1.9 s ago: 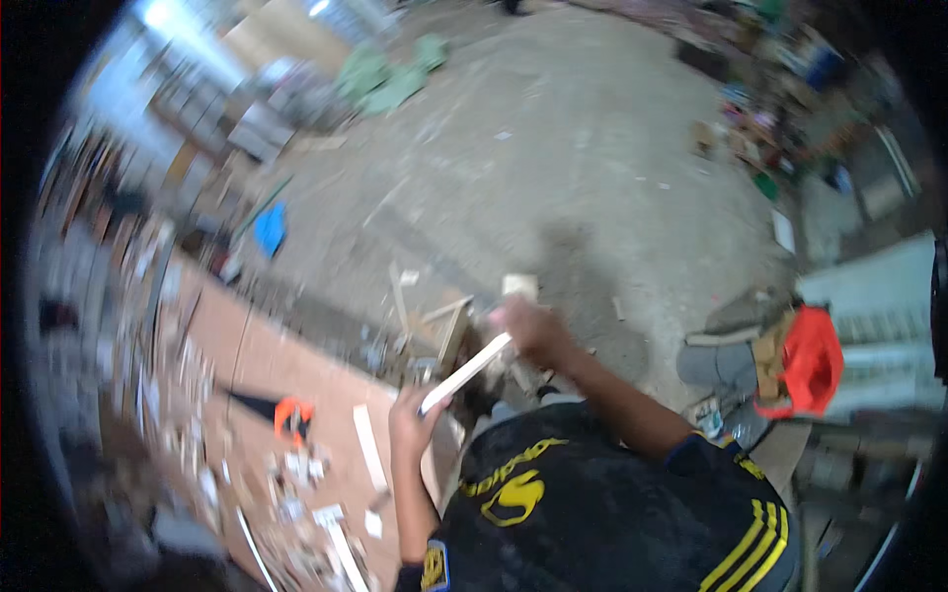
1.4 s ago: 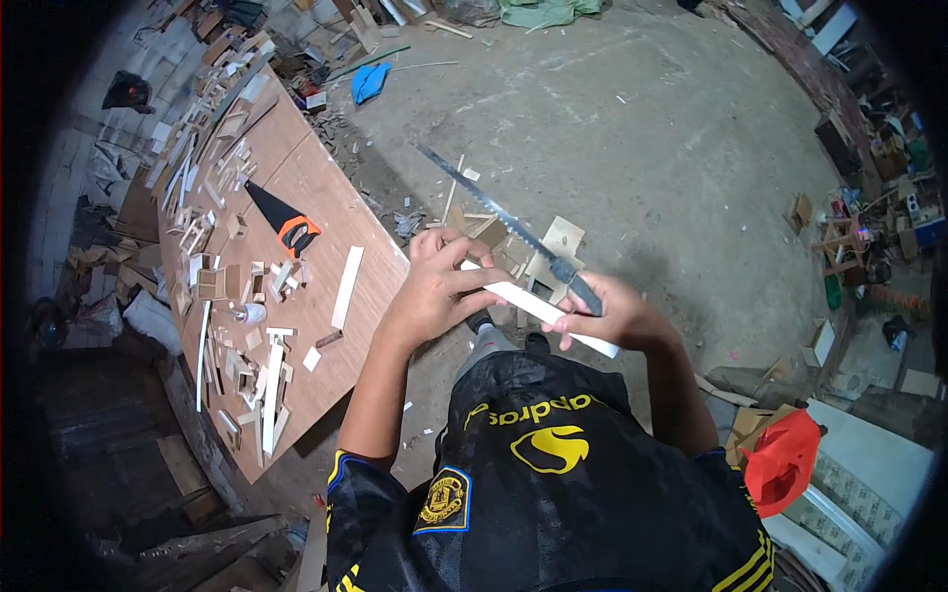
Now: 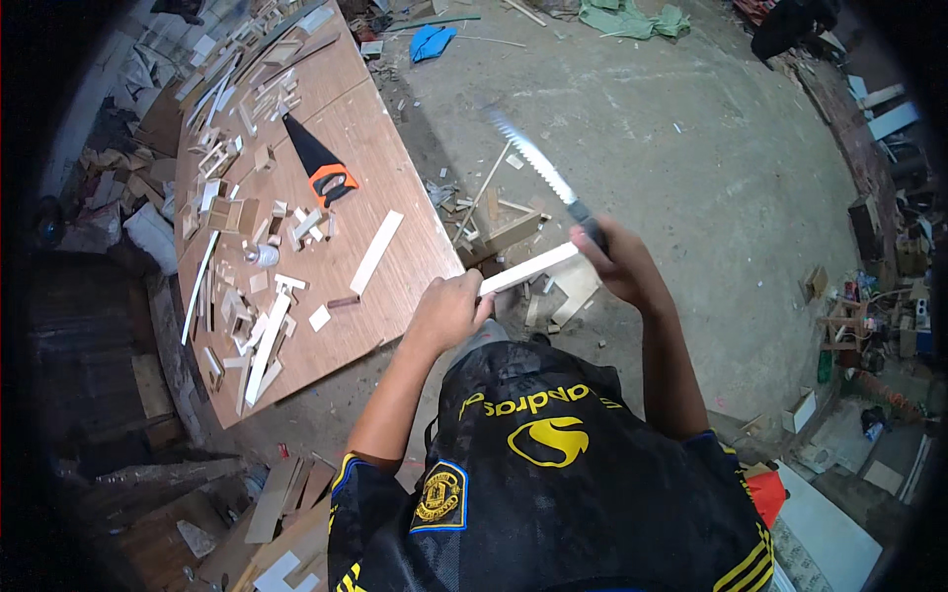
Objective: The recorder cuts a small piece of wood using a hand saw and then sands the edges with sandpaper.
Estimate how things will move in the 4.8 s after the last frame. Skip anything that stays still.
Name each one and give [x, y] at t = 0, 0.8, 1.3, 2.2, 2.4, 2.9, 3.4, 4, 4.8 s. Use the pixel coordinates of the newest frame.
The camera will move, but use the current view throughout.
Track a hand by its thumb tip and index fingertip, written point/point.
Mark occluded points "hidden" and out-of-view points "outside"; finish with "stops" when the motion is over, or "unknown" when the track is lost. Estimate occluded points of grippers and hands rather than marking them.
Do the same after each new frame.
pale wooden strip: [521, 272] [453, 192] [459, 188] [456, 177] [454, 179] [456, 181] [453, 175] [397, 193] [378, 358]
narrow saw with black handle: [552, 178] [443, 194] [432, 180] [423, 165] [422, 167] [424, 171] [433, 176] [390, 153] [293, 194]
left hand: [491, 299]/[476, 293] [436, 208]/[433, 199] [442, 209]/[438, 196] [437, 197]/[439, 191] [436, 197]/[437, 191] [437, 199]/[439, 192] [438, 197]/[437, 192] [394, 222]/[389, 221] [390, 381]/[396, 384]
right hand: [572, 248]/[578, 246] [477, 239]/[475, 215] [467, 222]/[461, 198] [452, 193]/[451, 178] [451, 196]/[449, 183] [450, 196]/[446, 188] [458, 202]/[459, 190] [420, 171]/[413, 153] [351, 205]/[348, 189]

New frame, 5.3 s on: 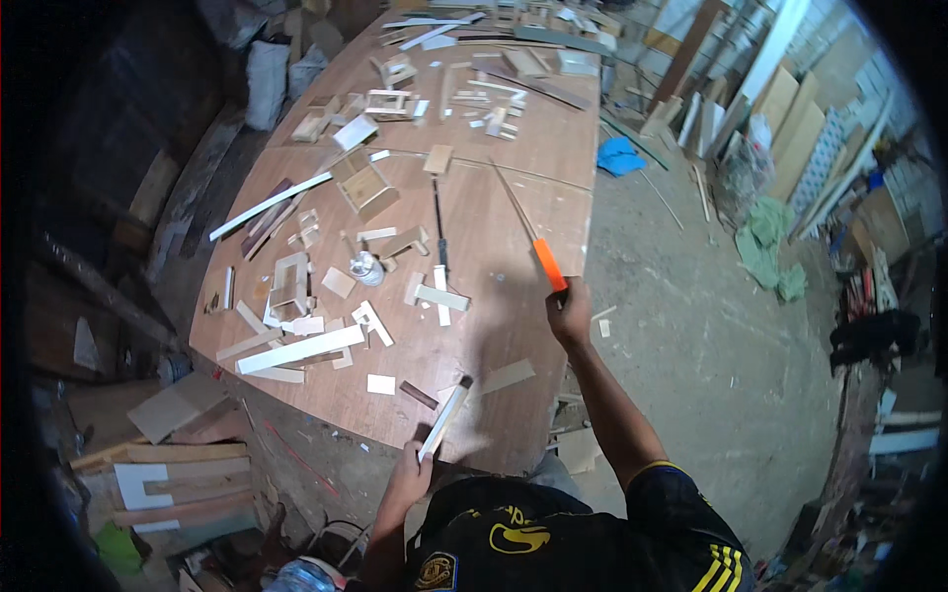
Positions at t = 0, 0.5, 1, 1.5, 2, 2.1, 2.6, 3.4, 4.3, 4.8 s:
pale wooden strip: [443, 422] [557, 359] [581, 359] [564, 342] [584, 350] stops
hand saw with orange handle: [533, 237] [680, 466] [689, 504] [642, 410] [612, 376] [609, 375] [606, 374] [619, 368] [620, 329] [590, 401]
left hand: [426, 453]/[419, 447] [521, 383]/[521, 366] [554, 370]/[557, 353] [548, 348]/[559, 334] [557, 348]/[558, 337] [556, 347]/[558, 336] [559, 344]/[560, 333] [554, 321]/[554, 310] stops
right hand: [554, 297]/[558, 285] [686, 499]/[688, 496] [678, 538]/[676, 535] [637, 466]/[639, 467] [607, 439]/[609, 440] [604, 440]/[607, 439] [600, 440]/[606, 438] [604, 431]/[615, 426] [609, 399]/[626, 392] [573, 472]/[578, 475]

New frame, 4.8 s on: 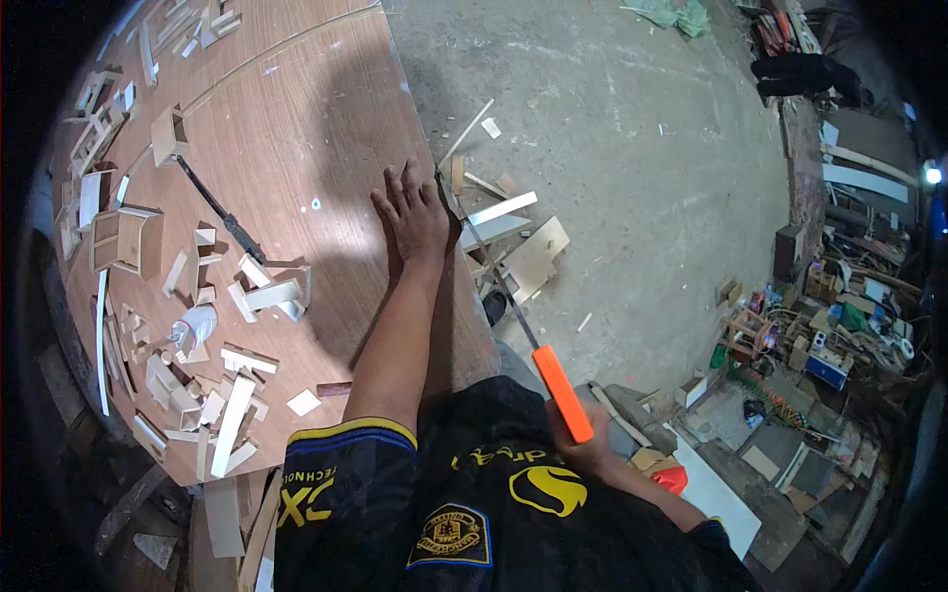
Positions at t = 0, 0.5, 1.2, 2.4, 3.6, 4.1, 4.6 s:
hand saw with orange handle: [524, 326] [531, 304] [519, 325] [530, 321] [554, 375] [519, 277] [501, 255]
left hand: [436, 194]/[423, 187] [432, 190]/[420, 179] [430, 193]/[423, 182] [450, 231]/[448, 216] [455, 227]/[446, 216] [461, 232]/[452, 223] [462, 229]/[454, 220]
right hand: [546, 412]/[553, 406] [557, 387]/[562, 381] [542, 409]/[549, 403] [547, 403]/[551, 393] [576, 467]/[584, 464] [549, 368]/[550, 359] [520, 322]/[527, 323]

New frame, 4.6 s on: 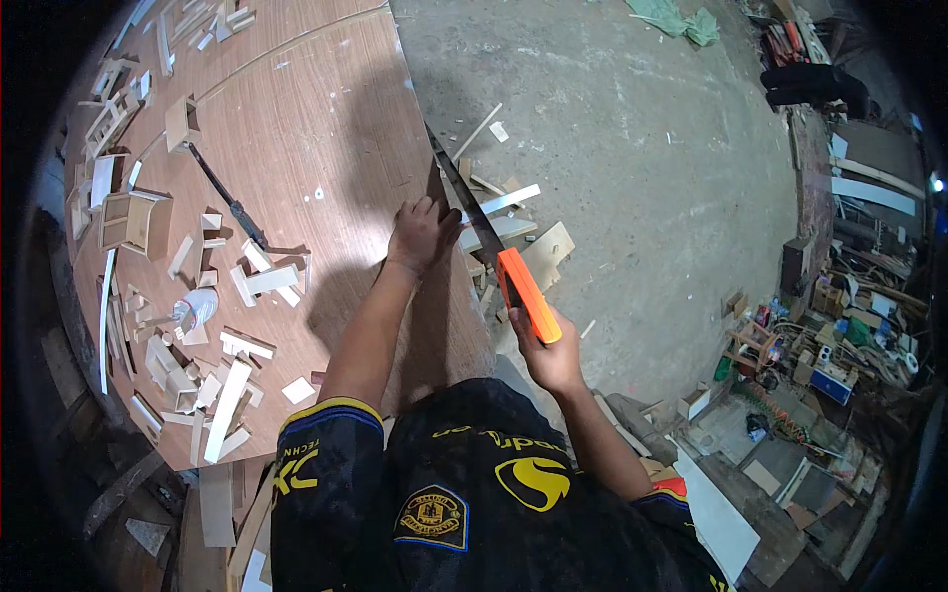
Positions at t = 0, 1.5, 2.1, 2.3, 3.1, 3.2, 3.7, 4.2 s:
hand saw with orange handle: [495, 247] [530, 339] [539, 359] [535, 358] [536, 359] [533, 358] [527, 344] [525, 347]
left hand: [460, 224]/[452, 216] [458, 226]/[452, 216] [446, 232]/[447, 214] [445, 226]/[442, 203] [432, 194]/[425, 183] [430, 192]/[423, 178] [432, 198]/[426, 182] [437, 196]/[426, 183]
right hand: [512, 315]/[520, 316] [548, 435]/[557, 423] [558, 449]/[562, 430] [554, 450]/[559, 432] [555, 459]/[562, 439] [553, 465]/[561, 439] [544, 467]/[555, 420] [544, 464]/[556, 429]

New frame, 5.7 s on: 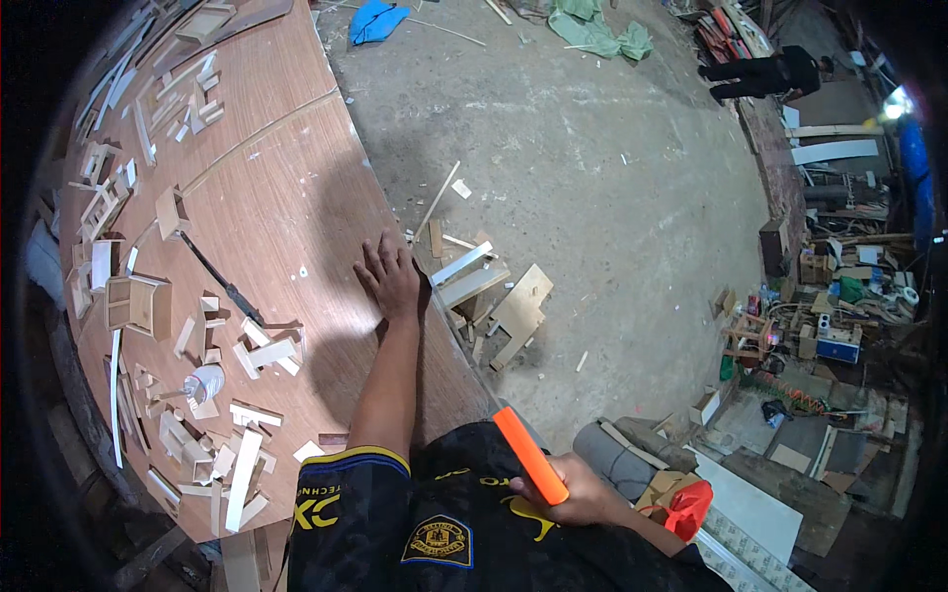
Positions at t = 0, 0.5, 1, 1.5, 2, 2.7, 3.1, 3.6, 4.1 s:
hand saw with orange handle: [489, 392] [506, 382] [497, 373] [489, 384] [501, 389] [507, 383] [500, 369] [497, 354] [498, 360]
right hand: [513, 491]/[535, 489] [539, 472]/[557, 477] [529, 473]/[546, 468] [520, 488]/[543, 477] [527, 470]/[544, 476] [534, 463]/[548, 466] [528, 454]/[542, 456] [516, 431]/[527, 434] [518, 443]/[533, 444]

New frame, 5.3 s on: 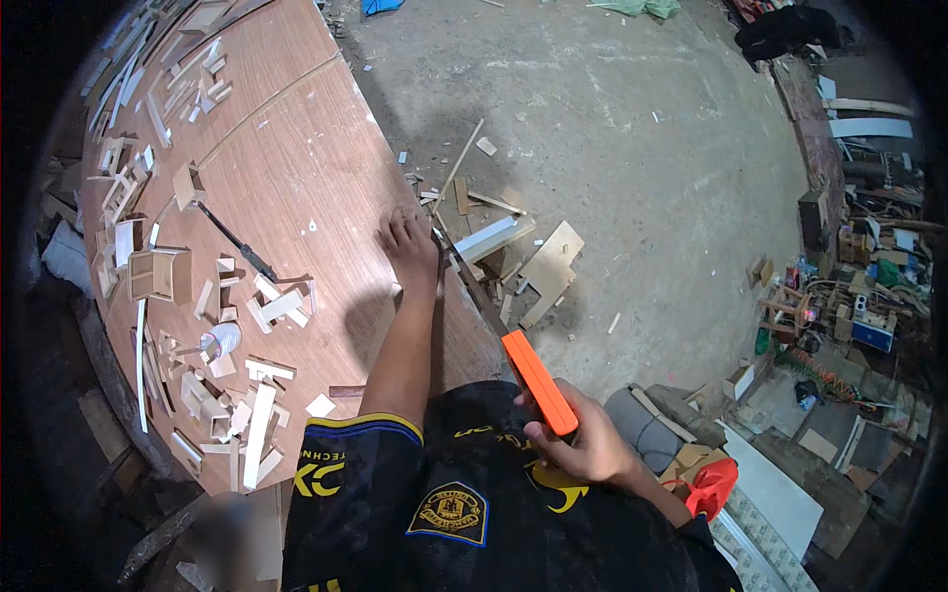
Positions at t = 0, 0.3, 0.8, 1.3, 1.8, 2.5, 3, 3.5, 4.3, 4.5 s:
hand saw with orange handle: [498, 327] [502, 324] [515, 330] [494, 332] [483, 328] [475, 310] [475, 290] [477, 312] [469, 286] [474, 287]
right hand: [527, 430]/[525, 400] [537, 425]/[524, 390] [563, 404]/[541, 367] [517, 433]/[511, 399] [506, 441]/[501, 407] [506, 420]/[502, 373] [488, 382]/[494, 357] [494, 398]/[497, 366] [485, 376]/[492, 341] [493, 372]/[502, 356]

